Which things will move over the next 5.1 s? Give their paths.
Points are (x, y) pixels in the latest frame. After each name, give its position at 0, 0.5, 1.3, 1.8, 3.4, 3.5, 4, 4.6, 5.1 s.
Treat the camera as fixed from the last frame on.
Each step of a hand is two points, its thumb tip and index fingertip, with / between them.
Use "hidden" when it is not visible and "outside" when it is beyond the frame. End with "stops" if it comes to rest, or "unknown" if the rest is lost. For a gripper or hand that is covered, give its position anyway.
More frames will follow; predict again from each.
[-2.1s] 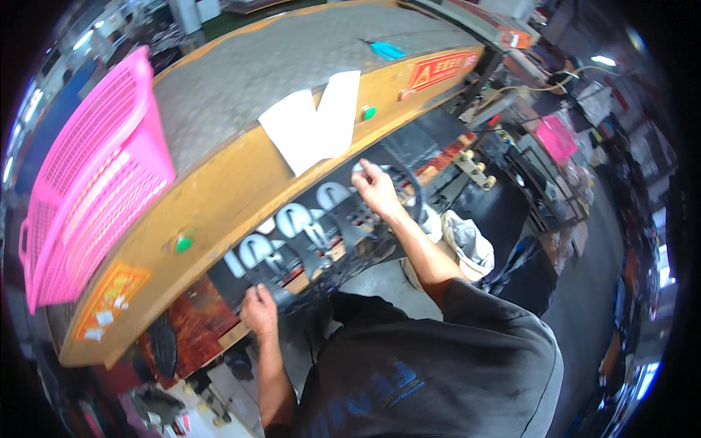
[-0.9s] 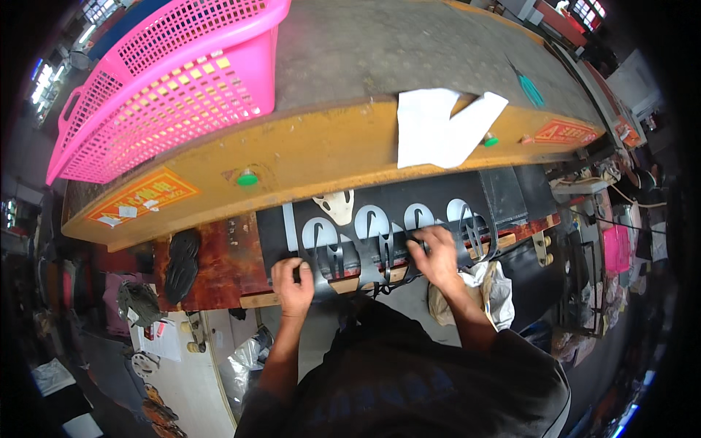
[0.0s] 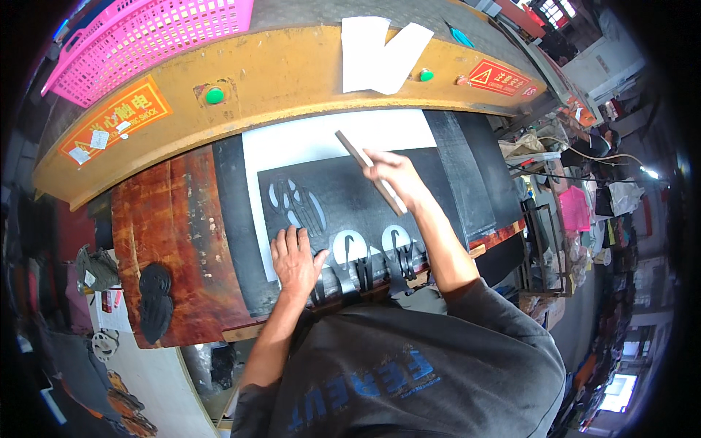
white sole-shaped cutting die: (370, 173) (385, 197) stops
black cut-out sole piece: (298, 206) (298, 206) (313, 160) (356, 104) (164, 288) hidden hidden hidden hidden
stack of black sole pieces: (156, 300) (156, 300) (156, 300) (156, 300) (151, 299) (156, 299) (158, 303) (171, 303) (164, 310)
left hand: (326, 254)/(304, 235) (292, 247)/(291, 242) (309, 240)/(283, 220) (309, 236)/(282, 216) (171, 313)/(152, 301) (177, 315)/(161, 301) (185, 321)/(162, 310) (192, 317)/(164, 311) (180, 327)/(159, 320)
right hand: (368, 175)/(362, 156) (341, 244)/(326, 216) (324, 162)/(331, 163) (360, 81)/(363, 92) (170, 277)/(160, 262) (176, 276)/(167, 265) (184, 286)/(156, 266) (189, 286)/(167, 272) (180, 301)/(156, 282)

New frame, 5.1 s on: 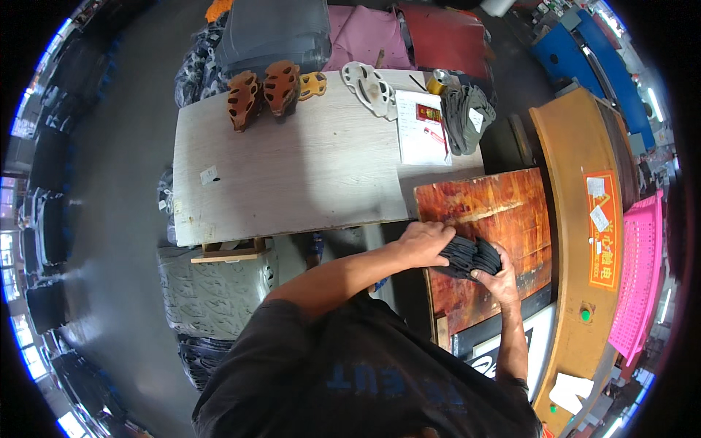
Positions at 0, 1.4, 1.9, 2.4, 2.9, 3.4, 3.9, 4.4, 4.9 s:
white sole-shaped cutting die: (500, 402) (500, 402) (525, 379) outside outside outside outside (505, 431) (505, 431)
black sheet with cut-outs: (490, 359) (490, 359) (490, 359) (504, 352) (504, 340) (501, 336) (502, 338) (501, 339) (507, 363)
stack of black sole pieces: (468, 256) (324, 137) stops
left hand: (445, 265)/(447, 234) (433, 270)/(439, 263) (479, 386)/(477, 383) (475, 393)/(479, 392) (482, 374)/(485, 374) (481, 370)/(484, 372) (476, 376)/(481, 378) (477, 380)/(482, 381) (462, 429)/(482, 414)
right hand: (471, 274)/(485, 242) (434, 323)/(435, 314) (514, 371)/(527, 370) outside outside outside outside (494, 409)/(498, 410) (482, 423)/(476, 417)

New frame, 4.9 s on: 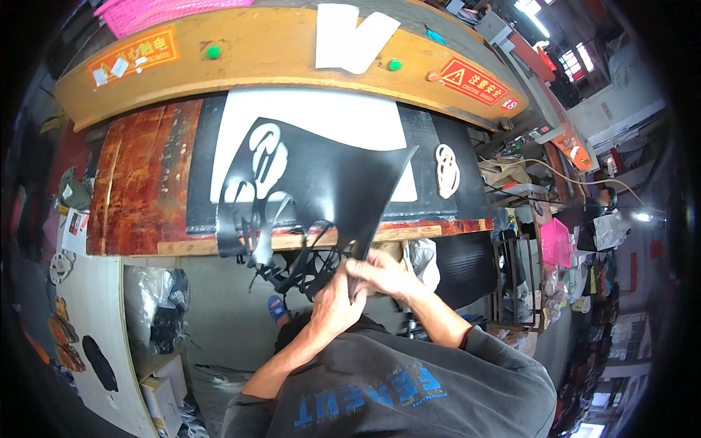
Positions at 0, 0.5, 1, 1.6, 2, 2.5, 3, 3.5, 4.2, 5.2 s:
white sole-shaped cutting die: (447, 171) (447, 171) (447, 171) (443, 173) (445, 171) (329, 155) (335, 137) (282, 131) (288, 129) hidden
black sheet with cut-outs: (312, 186) (426, 217) (350, 147) (336, 168) (329, 166) (317, 166) (317, 153) (332, 147) (325, 143) (318, 104)
sliding wooden press table with cutting mat: (294, 175) (294, 175) (294, 175) (294, 175) (294, 175) (294, 175) (294, 175) (294, 175) (294, 175) (293, 139)
left hand: (363, 290)/(343, 257) (431, 357)/(447, 332) (271, 191)/(287, 202) (266, 188)/(256, 165) (252, 175)/(255, 160) (265, 184)/(256, 157) (263, 177)/(260, 153) (261, 184)/(258, 157) (261, 185)/(258, 159) (241, 143)/(235, 145)
right hand: (349, 267)/(345, 268) (553, 247)/(546, 234) (328, 55)/(340, 71) (433, 180)/(449, 173) (438, 166)/(447, 154) (318, 159)/(329, 134) (326, 141)/(331, 116) (270, 125)/(288, 106) (278, 138)/(276, 113) (374, 110)/(385, 113)

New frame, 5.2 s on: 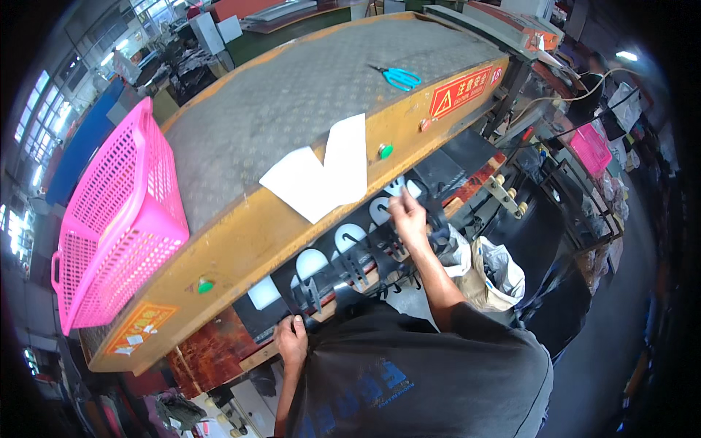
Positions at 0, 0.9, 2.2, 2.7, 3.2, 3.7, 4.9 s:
white sole-shaped cutting die: hidden hidden (370, 265) (357, 276) (329, 218) hidden (340, 253)
black sheet with cut-outs: (340, 243) (328, 247) (371, 325) (371, 325) (332, 237) (328, 223) (371, 294)
sliding wooden press table with cutting mat: (329, 257) (324, 270) (350, 346) (350, 346) (328, 245) (317, 225) (350, 288)
left hand: (296, 314)/(291, 314) (293, 301)/(288, 305) (354, 345)/(345, 345) (362, 335)/(340, 318) (313, 281)/(295, 269) (330, 268)/(317, 261) (348, 293)/(326, 274)
right hand: (392, 197)/(401, 185) (363, 250)/(370, 241) (381, 277)/(366, 254) (375, 298)/(360, 283) (366, 224)/(363, 209) (376, 183)/(376, 177) (346, 272)/(338, 242)

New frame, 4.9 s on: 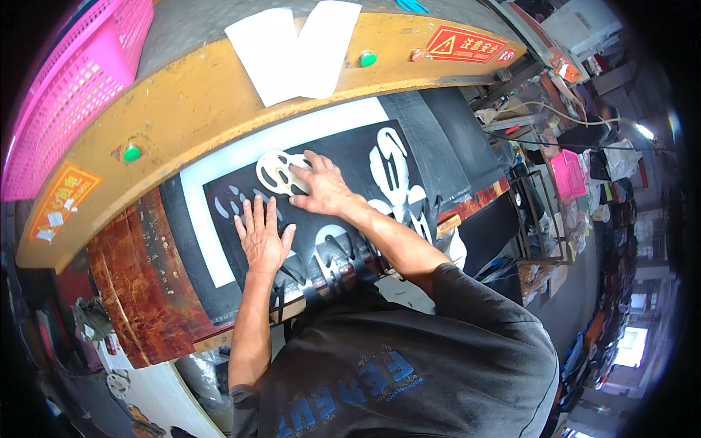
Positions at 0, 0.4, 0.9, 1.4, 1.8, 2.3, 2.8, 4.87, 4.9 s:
white sole-shaped cutting die: (294, 178) (306, 202) (317, 204) (306, 202) (309, 204) (299, 195) stops
black sheet with cut-outs: (314, 203) (314, 203) (314, 203) (314, 203) (314, 203) (314, 203) (317, 226) (344, 247) (344, 245)
sliding wooden press table with cutting mat: (296, 214) (296, 214) (296, 214) (296, 214) (296, 214) (296, 214) (310, 231) (328, 252) (328, 251)
left hand: (292, 226)/(272, 200) (306, 252)/(284, 226) (303, 245)/(279, 219) (301, 244)/(277, 219) (299, 245)/(274, 219) (285, 238)/(259, 215) (333, 295)/(319, 282) (320, 277)/(304, 273) (319, 278)/(303, 273)
right hand: (295, 202)/(295, 167) (309, 219)/(300, 183) (315, 221)/(310, 184) (303, 221)/(299, 187) (344, 242)/(356, 201) (330, 236)/(336, 198) (350, 229)/(354, 199) (380, 243)/(385, 237) (379, 242)/(384, 237)

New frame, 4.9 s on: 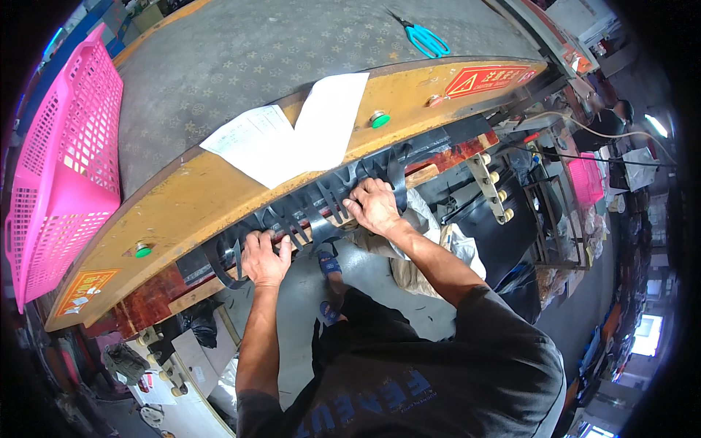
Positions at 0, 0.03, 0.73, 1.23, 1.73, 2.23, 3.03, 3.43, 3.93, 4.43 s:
white sole-shaped cutting die: (270, 155) (270, 155) (270, 155) (332, 248) (389, 246) (395, 248) (354, 246) (351, 246) (340, 240) (343, 244)
black sheet with cut-outs: (312, 208) (312, 207) (307, 237) (331, 279) (335, 279) (328, 283) (324, 283) (326, 277) stops
sliding wooden press table with cutting mat: (301, 219) (301, 218) (301, 252) (318, 270) stops
left hand: (287, 238)/(271, 232) (286, 239)/(271, 232) (321, 283)/(308, 276) (335, 312)/(333, 301) (340, 307)/(331, 293) (322, 305)/(311, 284) (322, 303)/(311, 282) (321, 302)/(309, 281) (315, 298)/(303, 278) (316, 299)/(304, 279)
right hand: (349, 204)/(355, 199) (348, 204)/(355, 200) (329, 235)/(331, 203) (319, 266)/(304, 235) (375, 263)/(377, 222) (386, 265)/(385, 222) (339, 259)/(355, 226) (331, 258)/(356, 212) (328, 249)/(351, 202) (329, 252)/(351, 205)

